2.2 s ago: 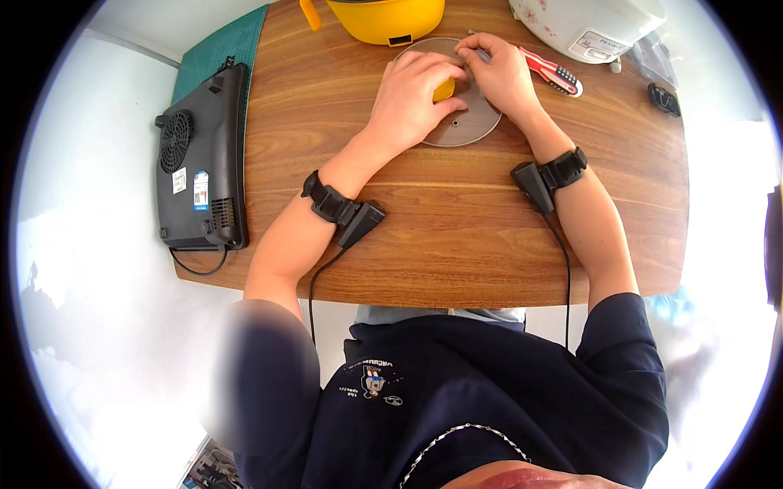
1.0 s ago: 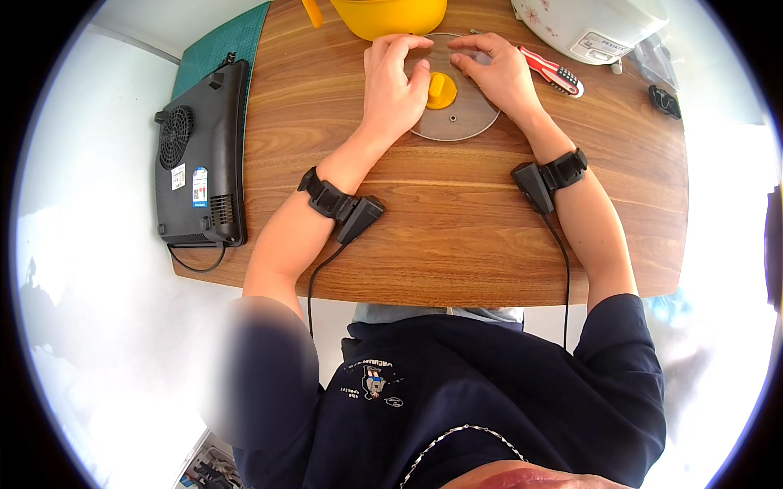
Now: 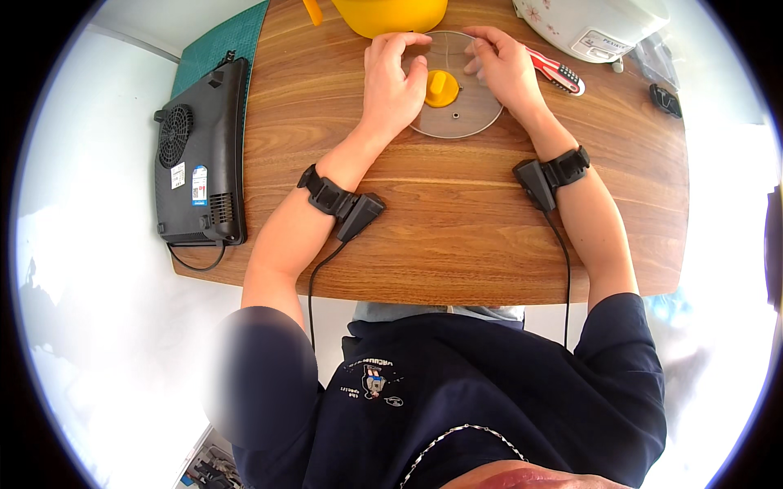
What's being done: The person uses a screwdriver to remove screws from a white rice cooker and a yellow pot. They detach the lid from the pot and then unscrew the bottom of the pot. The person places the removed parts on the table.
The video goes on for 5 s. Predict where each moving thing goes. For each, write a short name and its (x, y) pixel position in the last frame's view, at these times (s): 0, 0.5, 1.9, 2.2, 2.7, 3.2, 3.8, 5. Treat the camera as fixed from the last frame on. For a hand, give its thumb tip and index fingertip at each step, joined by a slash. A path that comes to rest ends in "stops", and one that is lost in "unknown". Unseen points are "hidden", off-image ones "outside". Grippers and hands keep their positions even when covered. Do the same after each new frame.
glass lid with yellow knob: (448, 84) (453, 81) (464, 88) (514, 113) (619, 118) (623, 113) stops
left hand: (419, 60)/(426, 43) (398, 40)/(402, 34) (407, 34)/(429, 32) (404, 34)/(427, 35) (401, 34)/(421, 36) (404, 37)/(418, 34) (406, 37)/(420, 35) (420, 39)/(431, 36)
right hand: (476, 42)/(465, 33) (480, 38)/(465, 30) (499, 53)/(484, 41) (561, 91)/(549, 74) (649, 128)/(646, 115) (653, 127)/(651, 115) (649, 117)/(650, 109) (653, 96)/(663, 82)

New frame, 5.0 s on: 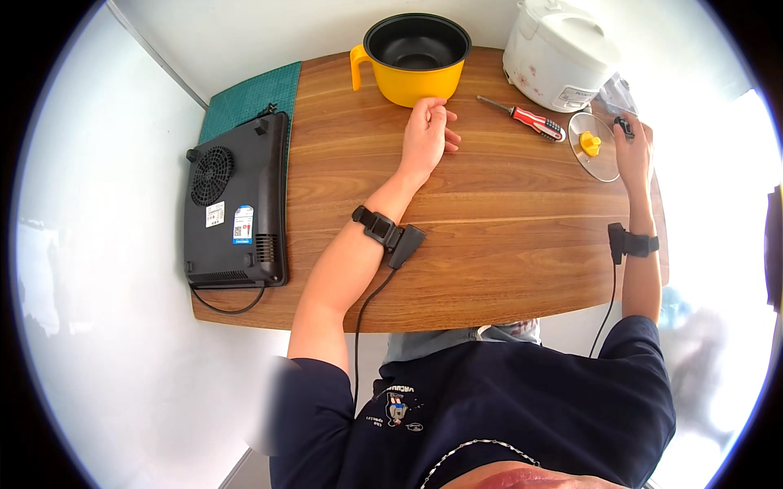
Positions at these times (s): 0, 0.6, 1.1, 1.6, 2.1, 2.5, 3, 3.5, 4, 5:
yellow electric pot with handle: (416, 59) (416, 59) (416, 59) (422, 56) (422, 51) (405, 73) (421, 80) (436, 87) stops
screwdriver with stars-and-stripes handle: (530, 120) (530, 120) (533, 113) (538, 113) (542, 112) (549, 107) (549, 91) (562, 1) (535, 36) (509, 44)
left hand: (441, 106)/(447, 104) (440, 109)/(445, 106) (439, 87)/(442, 78) (433, 76)/(421, 70) (366, 48)/(378, 46) (341, 81)/(362, 71) (364, 87)/(380, 84) (377, 87)/(391, 90) (377, 88)/(389, 88) (378, 90)/(388, 98)
right hand: (618, 127)/(624, 113) (533, 107)/(529, 99) (522, 120)/(523, 110) (518, 121)/(519, 110) (518, 118)/(520, 107) (521, 111)/(526, 97) (532, 110)/(537, 88) (560, 24)/outside (526, 37)/outside (506, 41)/outside

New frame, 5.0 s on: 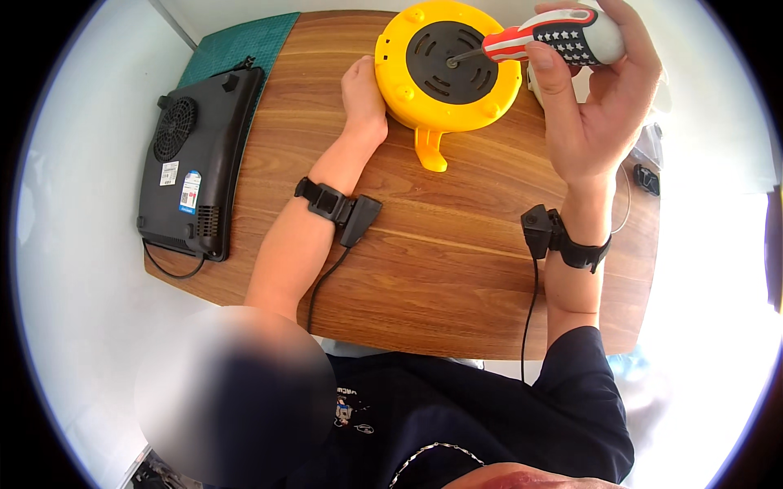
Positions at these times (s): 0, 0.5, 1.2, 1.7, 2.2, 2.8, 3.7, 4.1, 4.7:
screwdriver with stars-and-stripes handle: (536, 40) (535, 41) (535, 41) (528, 21) outside (503, 13) (518, 22) (525, 14) (519, 29)
left hand: (372, 60)/(381, 71) (373, 60)/(381, 72) (373, 61)/(381, 73) (376, 63)/(384, 75) (376, 65)/(380, 77) (384, 61)/(393, 65) stops
right hand: (540, 39)/outside (536, 45)/outside (528, 46)/outside (500, 21)/outside outside outside (513, 25)/outside (492, 22)/outside (525, 12)/outside

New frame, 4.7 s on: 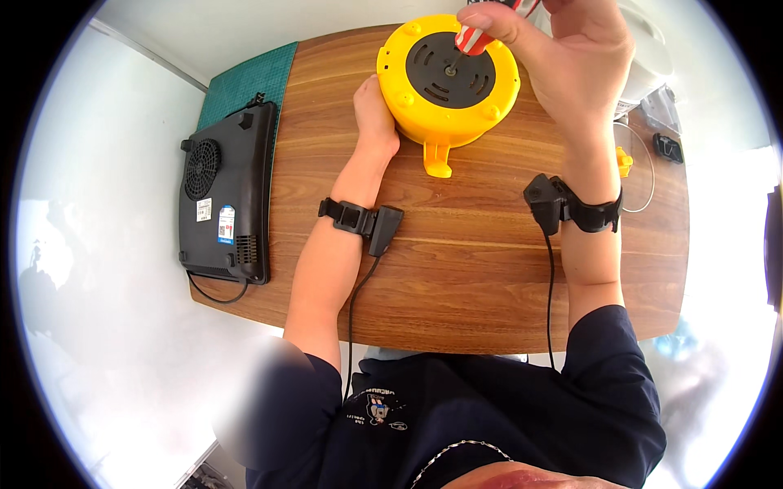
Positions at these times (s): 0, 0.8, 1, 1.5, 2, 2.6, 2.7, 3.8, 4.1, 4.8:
right hand: (480, 11)/outside (475, 11)/outside (490, 5)/outside (501, 7)/outside (479, 3)/outside (467, 0)/outside (469, 0)/outside outside (469, 2)/outside (491, 9)/outside

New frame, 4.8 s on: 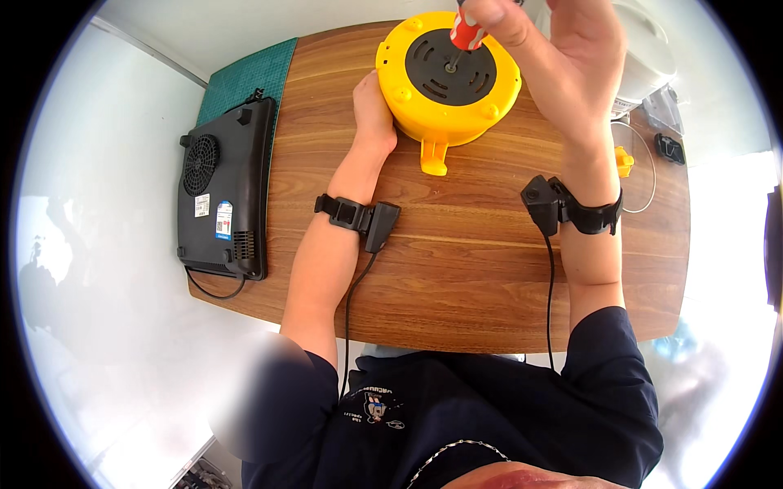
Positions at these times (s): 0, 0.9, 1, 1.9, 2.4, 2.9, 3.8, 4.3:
right hand: (489, 3)/outside outside outside outside outside outside outside outside

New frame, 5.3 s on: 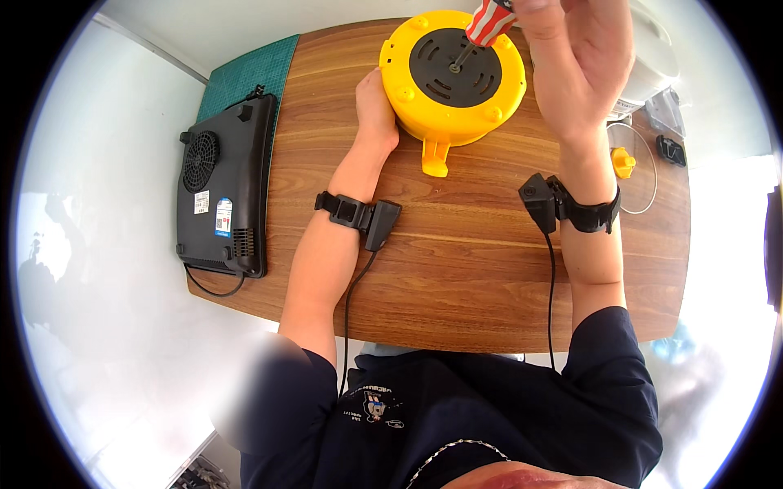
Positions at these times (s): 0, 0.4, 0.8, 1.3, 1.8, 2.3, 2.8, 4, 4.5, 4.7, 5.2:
screwdriver with stars-and-stripes handle: (491, 21) (486, 25) (490, 23) (506, 23) (485, 22) stops
right hand: outside outside outside outside outside outside outside outside (517, 0)/outside outside outside

